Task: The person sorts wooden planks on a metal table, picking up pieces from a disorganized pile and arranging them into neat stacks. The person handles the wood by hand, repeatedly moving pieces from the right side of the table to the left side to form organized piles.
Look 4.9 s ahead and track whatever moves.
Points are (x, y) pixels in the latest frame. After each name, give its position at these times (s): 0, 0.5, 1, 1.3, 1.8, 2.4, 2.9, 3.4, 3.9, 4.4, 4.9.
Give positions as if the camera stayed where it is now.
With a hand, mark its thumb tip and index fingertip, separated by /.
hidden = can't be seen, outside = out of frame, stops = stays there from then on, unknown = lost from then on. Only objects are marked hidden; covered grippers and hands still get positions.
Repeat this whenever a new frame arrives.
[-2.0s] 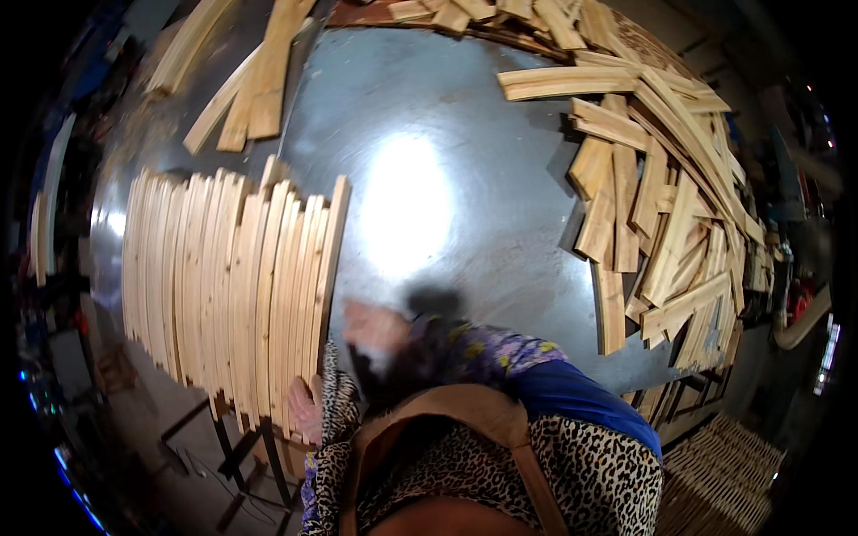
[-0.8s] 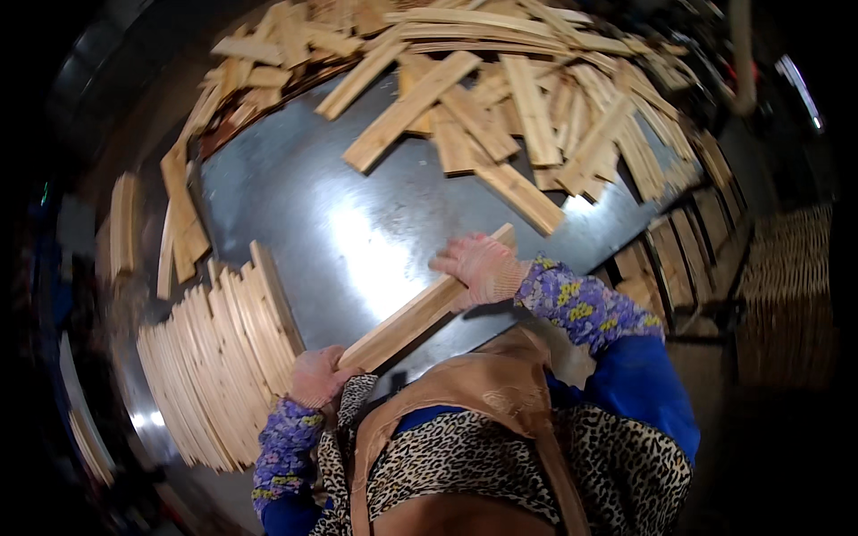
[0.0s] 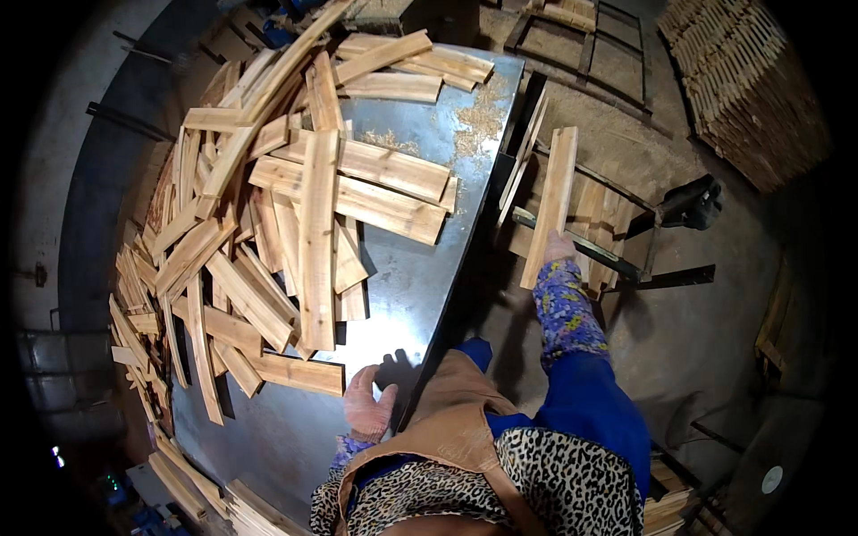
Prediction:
wooden plank: (552, 204) (519, 195) hidden hidden hidden hidden hidden hidden hidden hidden hidden
wooden plank: (318, 239) (318, 221) (290, 250) (308, 297) (311, 312) (323, 323) (325, 322) (296, 359) (296, 523) (298, 520) hidden
wooden plank: (355, 198) (355, 198) (333, 191) (319, 296) (299, 275) (279, 254) (277, 249) (242, 296) hidden hidden hidden
wooden plank: (375, 163) (375, 163) (375, 163) (375, 163) (345, 179) (312, 251) (311, 251) (275, 291) (304, 513) hidden hidden
wooden plank: (323, 94) (323, 94) (323, 94) (323, 94) (323, 94) (323, 111) (365, 135) (307, 251) (249, 385) (262, 350) (158, 277)
left hand: (392, 390)/(374, 370) (348, 319)/(305, 298) (348, 339)/(313, 328) (357, 329)/(354, 320) (326, 350)/(336, 344) (350, 368)/(346, 357) (362, 368)/(354, 359) (349, 420)/(334, 424) outside outside (312, 450)/(284, 449)
right hand: (550, 228)/(551, 233) (502, 240)/(500, 240) (393, 225)/(380, 193) (377, 359)/(367, 340) (368, 227)/(382, 191) (331, 172)/(351, 141) (387, 190)/(412, 157) (373, 290)/(358, 322) (286, 423)/(288, 408) (297, 409)/(300, 389) (169, 332)/(174, 316)

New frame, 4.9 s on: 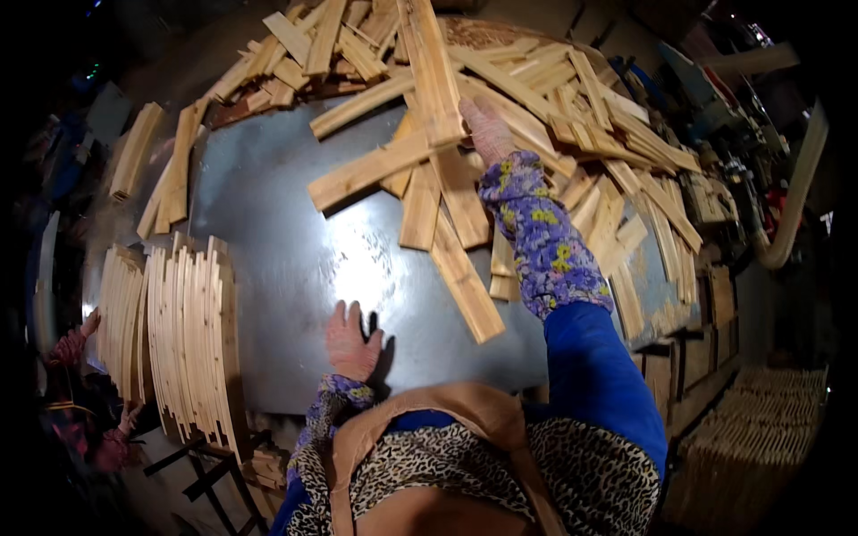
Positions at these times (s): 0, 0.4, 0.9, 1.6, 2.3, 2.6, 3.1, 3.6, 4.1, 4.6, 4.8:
wooden plank: (432, 67) (391, 40) (391, 40) (391, 40) (391, 40) (391, 40) (391, 40) (391, 40) (391, 40) hidden hidden
wooden plank: (382, 165) (382, 165) (361, 188) (286, 308) (218, 315) (246, 289) (344, 192) (353, 39) (353, 39) hidden hidden
wooden plank: hidden (463, 98) (459, 148) (333, 270) (229, 283) (236, 341) (236, 341) hidden hidden hidden hidden
wooden plank: (359, 105) (359, 105) (359, 105) (359, 105) (359, 105) (359, 105) (359, 105) (359, 105) (379, 139) (329, 268) (315, 272)
wooden plank: hidden hidden hidden hidden hidden hidden (442, 95) (442, 95) (408, 119) (378, 202) (368, 230)
wooden plank: (464, 281) (464, 281) (464, 281) (464, 281) (464, 281) (464, 281) (464, 281) (464, 281) (464, 281) (444, 277) (437, 276)
left hand: (372, 336)/(348, 306) (366, 251)/(348, 221) (348, 266)/(334, 244) (290, 334)/(304, 315) (282, 387)/(249, 373) (254, 338)/(255, 330) (367, 291)/(380, 287) (341, 172)/(326, 157) (376, 204)/(356, 194) (345, 327)/(354, 320) (321, 328)/(352, 330)
right hand: (451, 127)/(455, 122) (499, 151)/(510, 110) (476, 188)/(479, 166) (347, 314)/(344, 295) (259, 322)/(264, 326) (279, 310)/(275, 318) (383, 256)/(396, 249) (448, 127)/(473, 129) (414, 170)/(450, 153) (389, 263)/(411, 228) (386, 277)/(401, 246)

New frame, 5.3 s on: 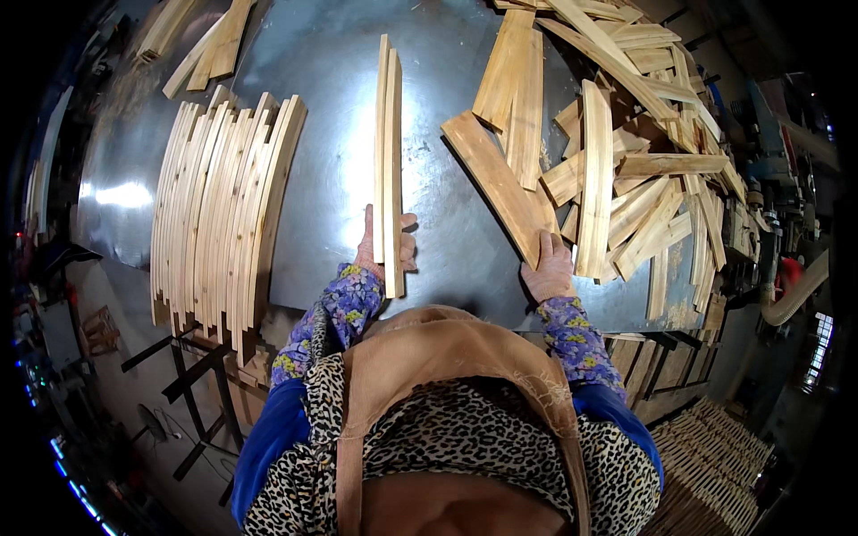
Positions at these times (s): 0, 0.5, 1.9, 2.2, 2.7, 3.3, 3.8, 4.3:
wooden plank: (382, 154) (399, 115) hidden hidden hidden hidden hidden hidden
wooden plank: (394, 174) (412, 129) hidden hidden hidden hidden hidden hidden
wooden plank: (499, 185) (424, 142) hidden hidden hidden hidden hidden hidden
wooden plank: (504, 70) (510, 41) (686, 335) (638, 387) (637, 344) hidden hidden hidden
wooden plank: hidden hidden (619, 158) (529, 100) (507, 149) outside outside hidden
wooden plank: hidden hidden hidden (583, 128) (583, 128) (583, 128) (542, 133) (293, 189)
wooden plank: hidden hidden hidden hidden hidden hidden (600, 106) (589, 84)
left hand: (366, 203)/(411, 221) (393, 185)/(418, 193) (626, 229)/(621, 182) (565, 186)/(551, 142) (509, 278)/(510, 222) (609, 49)/(573, 7) (531, 190)/(519, 179) (283, 268)/(259, 246)
right hand: (521, 261)/(542, 226) (470, 105)/(497, 83) (614, 335)/(619, 328) (608, 377)/(601, 375) (602, 338)/(599, 337) (561, 348)/(556, 338) (558, 210)/(571, 208) (588, 129)/(613, 111)

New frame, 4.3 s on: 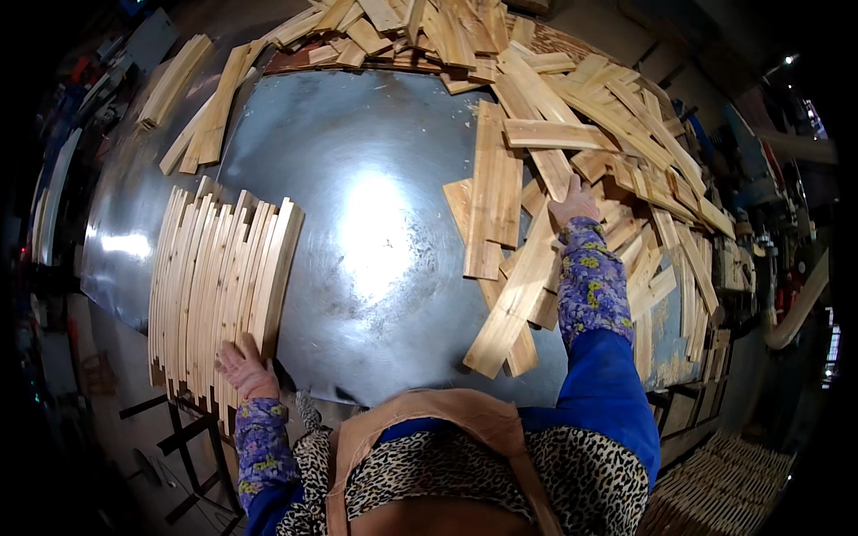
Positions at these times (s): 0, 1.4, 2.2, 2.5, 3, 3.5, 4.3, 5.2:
wooden plank: (275, 281) (269, 312) hidden hidden hidden hidden hidden hidden
wooden plank: (483, 188) (309, 274) (266, 305) hidden hidden hidden hidden hidden
wooden plank: (547, 158) (318, 294) (274, 299) hidden hidden hidden hidden hidden
wooden plank: (505, 181) (505, 181) (283, 297) (291, 307) (291, 307) hidden hidden hidden
wooden plank: (516, 295) (516, 295) (516, 295) (474, 270) (413, 305) (292, 313) hidden hidden
wooden plank: (489, 284) (489, 284) (489, 284) (489, 284) (489, 284) (418, 279) (309, 291) (309, 291)
wooden plank: hidden hidden (504, 255) (504, 255) (504, 255) (504, 255) (436, 258) (408, 208)
left hand: (267, 354)/(244, 333) (325, 342)/(310, 326) (313, 357)/(303, 335) (331, 358)/(321, 334) (402, 337)/(405, 332) (363, 340)/(350, 329) (399, 307)/(388, 289) (418, 286)/(424, 277)
right hand: (552, 204)/(577, 180) (337, 360)/(344, 339) (323, 355)/(327, 340) (461, 337)/(491, 307) (446, 334)/(459, 313) (436, 286)/(426, 288) (418, 301)/(422, 297) (489, 161)/(523, 138)

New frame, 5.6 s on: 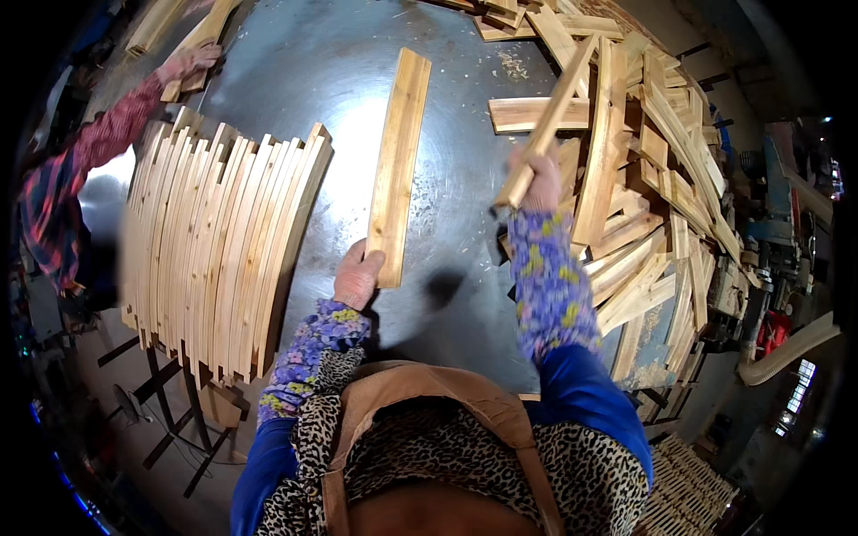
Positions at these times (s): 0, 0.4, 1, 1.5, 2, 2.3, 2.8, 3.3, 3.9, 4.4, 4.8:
wooden plank: (399, 167) (387, 172) (300, 207) (323, 220) (301, 230) (301, 226) hidden hidden hidden hidden hidden
wooden plank: (547, 121) (417, 215) (320, 225) (342, 224) (331, 218) (323, 222) hidden hidden hidden hidden hidden
wooden plank: (599, 147) (599, 147) (577, 174) (390, 198) (365, 206) (337, 204) (320, 201) hidden hidden hidden hidden
wooden plank: hidden hidden hidden (589, 109) (549, 133) (574, 180) (332, 205) (334, 222) (334, 222) hidden hidden
wooden plank: hidden hidden hidden hidden hidden hidden (575, 190) (608, 207) (471, 224) (332, 192) (393, 174)
wooden plank: hidden hidden hidden hidden (630, 97) (630, 97) (630, 97) (630, 97) (605, 71) (582, 70) (424, 212)
left hand: (381, 254)/(381, 246) (384, 284)/(391, 276) (308, 318)/(286, 291) (357, 286)/(348, 271) (328, 299)/(314, 287) (313, 300)/(299, 290) (315, 306)/(290, 281) (371, 311)/(361, 276) (418, 289)/(407, 275) (319, 277)/(299, 264) (373, 264)/(354, 236)
right hand: (523, 153)/(531, 135) (415, 277)/(415, 273) (536, 203)/(553, 186) (586, 95)/(608, 82) (550, 175)/(558, 140) (558, 194)/(574, 156) (311, 243)/(333, 215) (562, 247)/(594, 234) (550, 127)/(575, 119) (514, 120)/(529, 112) (391, 288)/(402, 263)

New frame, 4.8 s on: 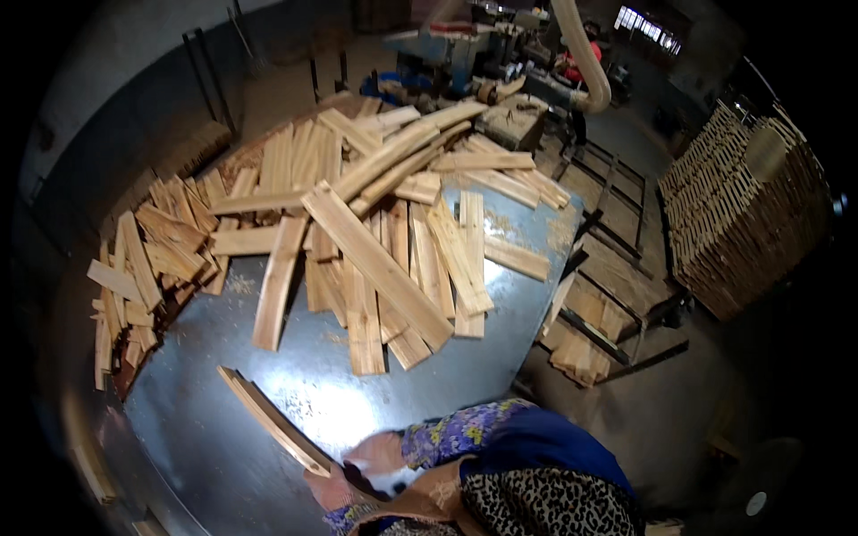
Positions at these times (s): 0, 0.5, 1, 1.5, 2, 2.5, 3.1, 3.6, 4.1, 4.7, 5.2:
wooden plank: (265, 422) (273, 439) (270, 433) (277, 431) (264, 438) (273, 449) (264, 453) (307, 527) (256, 471) (234, 441) (237, 443)
wooden plank: (282, 422) (291, 453) (268, 441) (266, 428) (260, 457) (268, 466) (257, 475) (259, 475) (260, 475) (235, 451) (232, 463)
wooden plank: (378, 264) (349, 245) (307, 422) (330, 436) (309, 411) (315, 421) (310, 414) (297, 434) (283, 456) (270, 429) (281, 404)
wooden plank: (261, 202) (261, 202) (261, 202) (220, 245) (304, 393) (298, 435) (291, 436) (323, 516) (281, 465) (259, 435) (261, 426)
wooden plank: hidden hidden hidden (326, 231) (326, 231) (344, 266) (315, 364) (149, 459) (116, 437) stops
wooden plank: hidden hidden hidden hidden hidden hidden (293, 351) (293, 351) (303, 305) (285, 287) (297, 395)
left hand: (334, 464)/(312, 465) (330, 465)/(307, 469) (346, 478)/(320, 482) (355, 484)/(325, 486) (337, 478)/(319, 482) (349, 488)/(310, 489) (339, 491)/(316, 495) (354, 535)/outside (319, 507)/(294, 514) (305, 486)/(273, 489) (308, 476)/(280, 479)
right hand: (365, 458)/(350, 442) (393, 336)/(399, 298) (328, 449)/(325, 438) (236, 302)/(241, 262) (355, 447)/(347, 428) (334, 319)/(333, 284) (365, 433)/(339, 416) (192, 496)/(180, 492) (332, 381)/(329, 355) (319, 334)/(327, 299) (370, 401)/(360, 384)

